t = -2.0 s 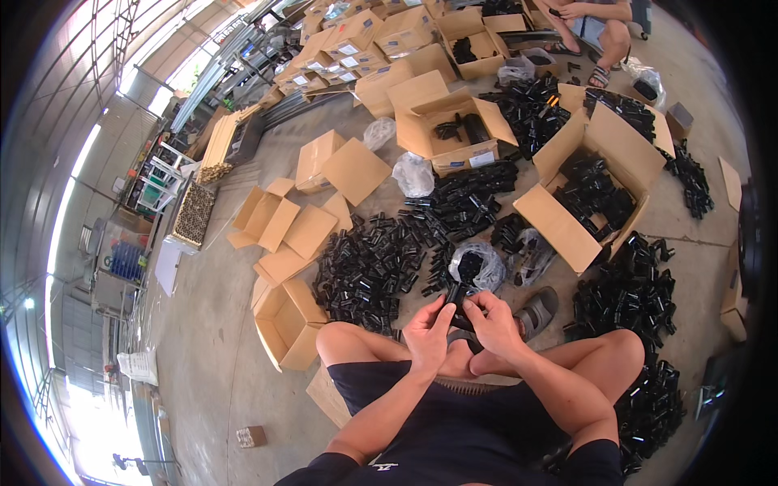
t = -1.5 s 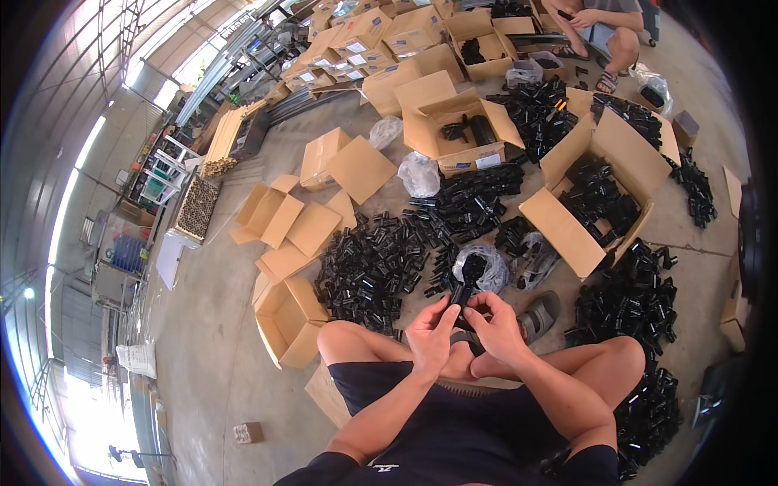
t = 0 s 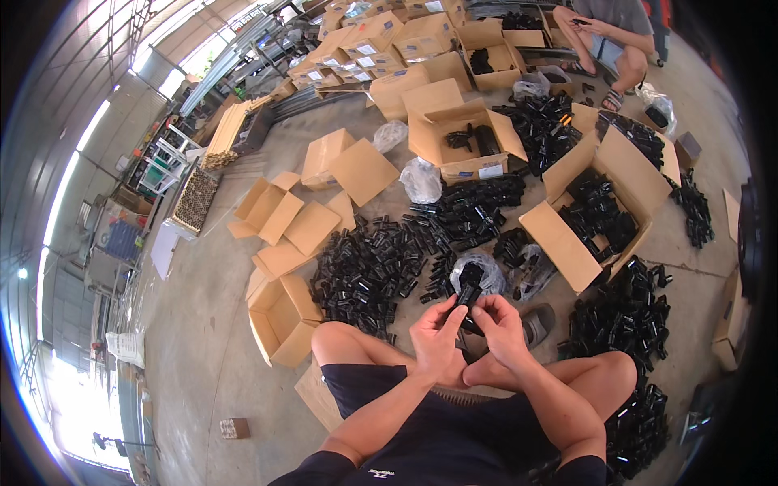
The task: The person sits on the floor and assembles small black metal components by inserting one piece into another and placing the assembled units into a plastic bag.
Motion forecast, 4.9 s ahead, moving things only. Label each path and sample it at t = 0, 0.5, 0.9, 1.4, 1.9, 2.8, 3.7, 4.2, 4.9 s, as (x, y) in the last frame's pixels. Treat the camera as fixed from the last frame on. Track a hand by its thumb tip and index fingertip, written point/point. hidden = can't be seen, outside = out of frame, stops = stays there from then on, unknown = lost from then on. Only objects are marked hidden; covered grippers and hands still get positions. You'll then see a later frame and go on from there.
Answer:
black metal T-joint clamp: (466, 304) (465, 305) (467, 303) (457, 337) (458, 321) (463, 322) (419, 259) (425, 262) (441, 275)
left hand: (461, 309)/(458, 297) (460, 309)/(456, 297) (458, 305)/(455, 295) (449, 318)/(452, 315) (448, 334)/(445, 312) (458, 334)/(459, 317) (420, 267)/(413, 256) (427, 270)/(418, 258) (442, 287)/(434, 270)
right hand: (474, 309)/(474, 308) (472, 311)/(473, 311) (476, 310)/(474, 300) (459, 350)/(451, 327) (458, 331)/(459, 309) (462, 327)/(462, 309) (476, 285)/(480, 280) (480, 274)/(480, 270) (448, 283)/(444, 275)

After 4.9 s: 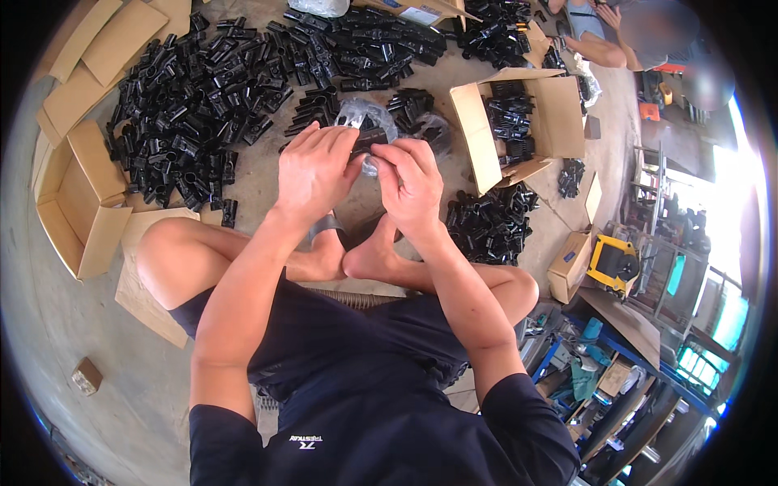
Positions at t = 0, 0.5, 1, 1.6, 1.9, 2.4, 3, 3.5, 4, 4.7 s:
black metal T-joint clamp: (366, 142) (361, 144) (385, 160) (380, 164) (356, 142) (351, 142) (356, 141) (364, 148) (367, 149) (373, 147)
left hand: (357, 159)/(356, 132) (354, 156)/(354, 133) (378, 176)/(381, 149) (370, 170)/(371, 151) (347, 144)/(346, 134) (342, 142)/(341, 136) (340, 138)/(342, 133) (356, 144)/(354, 138) (363, 147)/(360, 140) (365, 148)/(364, 141)
right hand: (377, 160)/(380, 149) (371, 156)/(374, 137) (392, 170)/(396, 143) (397, 162)/(399, 140) (439, 140)/(438, 141) (412, 154)/(414, 151) (396, 147)/(396, 140) (378, 152)/(381, 146) (377, 151)/(378, 149) (383, 153)/(378, 158)

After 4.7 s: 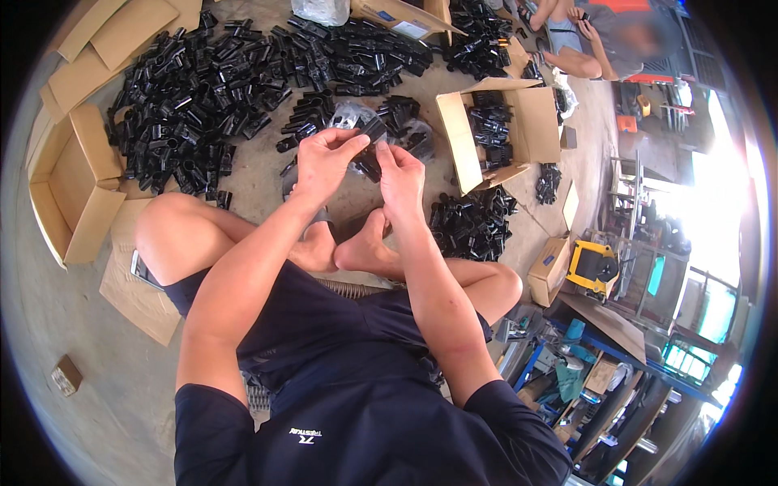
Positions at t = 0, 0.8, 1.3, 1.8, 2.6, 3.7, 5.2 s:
left hand: (363, 139)/(361, 134) (366, 140)/(363, 136) (369, 142)/(366, 138) (371, 145)/(368, 139) (371, 146)/(368, 142) (370, 148)/(369, 143) (297, 96)/(304, 88)
right hand: (378, 145)/(372, 151) (381, 145)/(371, 151) (384, 146)/(376, 152) (385, 150)/(376, 155) (385, 154)/(377, 158) (383, 157)/(378, 159) (393, 197)/(400, 192)

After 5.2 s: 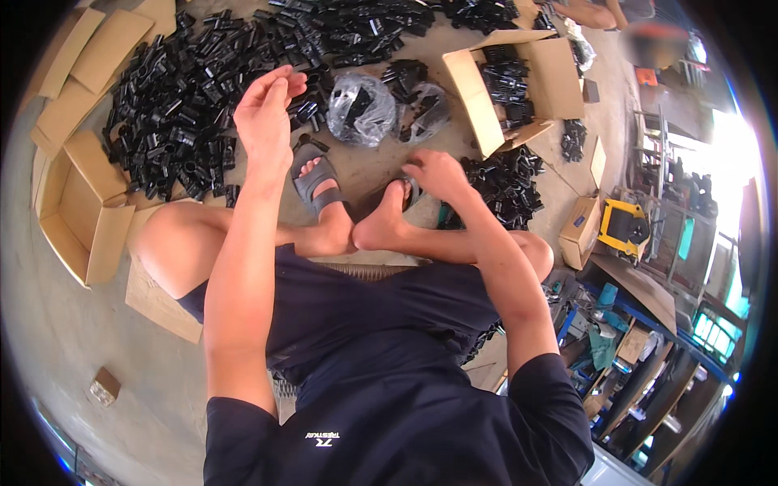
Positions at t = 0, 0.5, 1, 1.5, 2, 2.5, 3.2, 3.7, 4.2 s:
black metal clamp half: hidden (315, 154) (307, 137) (299, 105) (310, 109) (339, 106) (368, 144) (401, 154) (401, 164)
black metal clamp half: hidden hidden hidden hidden hidden hidden (375, 147) (404, 150) (403, 159)
left hand: (283, 78)/(289, 68) (293, 74)/(301, 66) (288, 75)/(296, 67) (316, 85)/(305, 84) (296, 74)/(325, 95) (334, 95)/(343, 102) (368, 126)/(365, 120) (400, 169)/(399, 152) (403, 176)/(405, 157)
right hand: (408, 168)/(416, 162) (325, 154)/(330, 146) (306, 150)/(314, 145) (318, 147)/(311, 129) (403, 84)/(405, 83) (409, 99)/(412, 96) (386, 154)/(379, 141) (410, 155)/(408, 141) (409, 162)/(407, 149)

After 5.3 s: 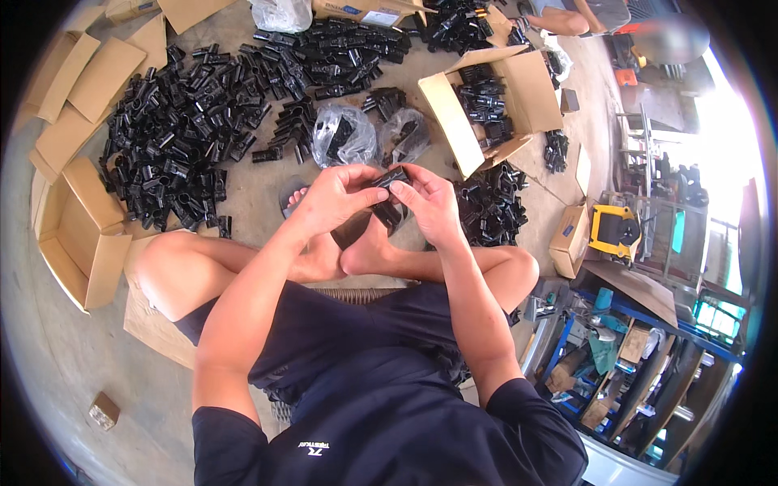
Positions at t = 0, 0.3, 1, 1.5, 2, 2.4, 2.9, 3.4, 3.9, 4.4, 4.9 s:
black metal clamp half: (388, 187) (350, 141) (288, 118) (300, 126) (298, 132) (355, 111) (468, 160) (435, 153) (442, 163) (486, 169) (508, 103)
black metal clamp half: (390, 182) (351, 138) (288, 116) (300, 123) (299, 129) (359, 112) (469, 163) (436, 155) (446, 161) (490, 167) (511, 100)
left hand: (384, 194)/(387, 179) (340, 142)/(345, 139) (279, 114)/(285, 113) (293, 125)/(293, 126) (292, 130)/(294, 132) (356, 131)/(344, 108) (440, 164)/(466, 136) (416, 164)/(434, 135) (446, 177)/(438, 152) (484, 183)/(486, 159) (505, 90)/(503, 77)
right hand: (394, 183)/(391, 169) (391, 135)/(380, 135) (342, 157)/(347, 154) (325, 156)/(335, 156) (372, 155)/(371, 148) (456, 117)/(455, 103) (496, 169)/(511, 161) (439, 166)/(453, 150) (460, 166)/(446, 133) (502, 177)/(494, 146) (490, 118)/(471, 116)

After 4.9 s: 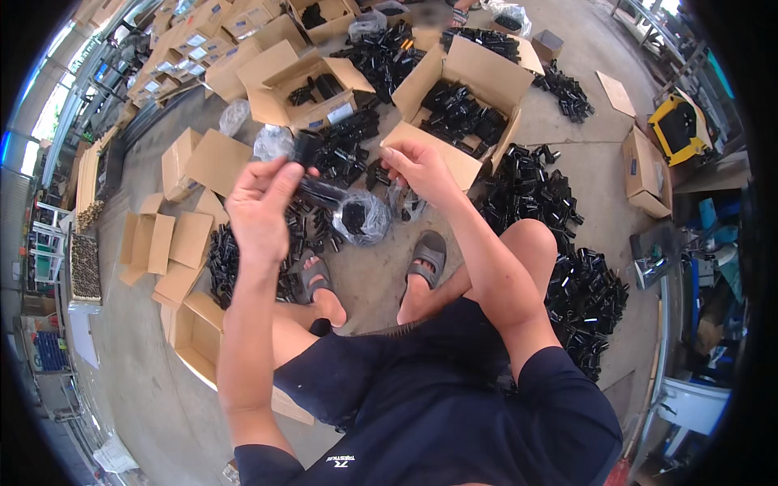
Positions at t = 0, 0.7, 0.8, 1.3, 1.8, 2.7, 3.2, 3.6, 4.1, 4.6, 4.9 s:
black metal clamp half: (308, 168) (281, 169) (282, 168) (273, 158) (314, 167) (333, 169) stops
black metal clamp half: (309, 164) (281, 166) (282, 166) (273, 155) (314, 164) (333, 166) stops
left hand: (292, 168)/(289, 162) (269, 171)/(264, 168) (269, 170)/(263, 167) (263, 161)/(258, 159) (301, 170)/(299, 167) (327, 175)/(318, 169) (331, 176)/(321, 170) stops
right hand: (385, 152)/(382, 158) (410, 215)/(410, 214) (406, 216)/(406, 214) (379, 190)/(382, 189) (362, 155)/(355, 148) (345, 166)/(341, 164) (348, 171)/(343, 169) (348, 174)/(342, 175) (347, 173)/(343, 175) (347, 177)/(342, 177) (350, 175)/(348, 172)

